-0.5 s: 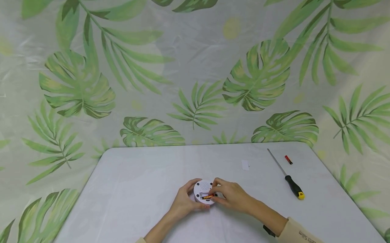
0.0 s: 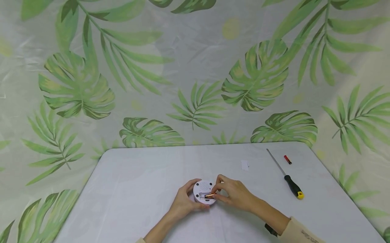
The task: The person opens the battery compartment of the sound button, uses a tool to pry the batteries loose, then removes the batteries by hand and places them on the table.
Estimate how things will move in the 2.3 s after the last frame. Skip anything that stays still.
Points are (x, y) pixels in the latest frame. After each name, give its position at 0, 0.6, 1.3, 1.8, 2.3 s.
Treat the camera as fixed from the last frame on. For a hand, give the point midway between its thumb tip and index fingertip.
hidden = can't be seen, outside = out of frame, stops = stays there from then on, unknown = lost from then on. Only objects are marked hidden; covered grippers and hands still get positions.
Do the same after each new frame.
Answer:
orange and black battery: (210, 196) (249, 156) (297, 156) (294, 158) (294, 158)
right hand: (215, 194) (255, 159) (301, 159) (298, 160) (297, 161)

